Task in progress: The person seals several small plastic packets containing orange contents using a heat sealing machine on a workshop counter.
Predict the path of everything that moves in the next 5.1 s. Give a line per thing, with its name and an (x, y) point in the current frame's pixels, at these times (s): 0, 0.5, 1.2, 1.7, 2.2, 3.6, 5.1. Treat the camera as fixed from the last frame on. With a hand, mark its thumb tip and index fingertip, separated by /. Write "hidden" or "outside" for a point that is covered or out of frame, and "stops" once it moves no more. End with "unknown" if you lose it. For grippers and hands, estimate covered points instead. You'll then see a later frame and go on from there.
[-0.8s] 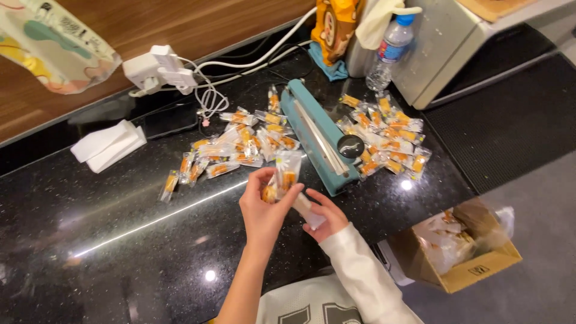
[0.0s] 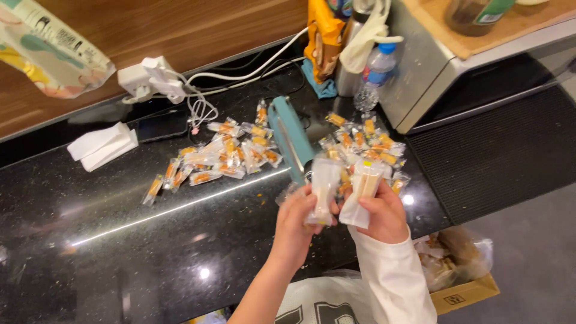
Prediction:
clear plastic snack packets: (323, 190) (379, 159) hidden hidden hidden hidden hidden
white-backed plastic snack packet: (363, 192) (381, 162) hidden hidden hidden hidden hidden
small clear packet with orange contents: (229, 170) (229, 170) (229, 170) (227, 160) (193, 175) (244, 197) (255, 174)
left hand: (318, 199)/(329, 193) (385, 130)/(368, 147) (265, 174)/(261, 171) (225, 177)/(226, 156) (184, 171)/(187, 158) (256, 205)/(259, 183) (259, 173)/(253, 167)
right hand: (359, 202)/(353, 173) (388, 163)/(391, 157) (407, 196)/(395, 189) (278, 237)/(270, 230) (250, 213)/(245, 208) (265, 190)/(268, 188) (287, 187)/(292, 178)

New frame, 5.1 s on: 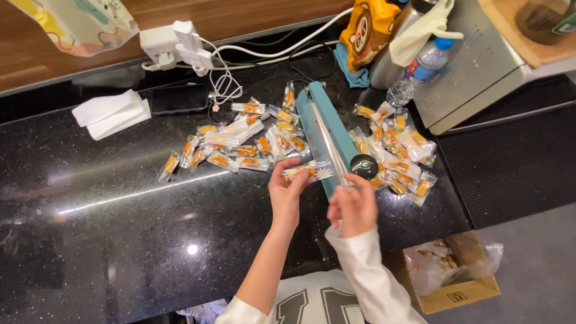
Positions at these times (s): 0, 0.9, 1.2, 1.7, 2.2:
small clear packet with orange contents: (306, 171) (318, 159) (315, 160) stops
left hand: (307, 169)/(299, 162) (327, 160)/(315, 153) stops
right hand: (340, 188)/(343, 178) (409, 191)/(412, 185) (407, 176)/(407, 171) (361, 145)/(363, 130) (353, 152)/(351, 141)

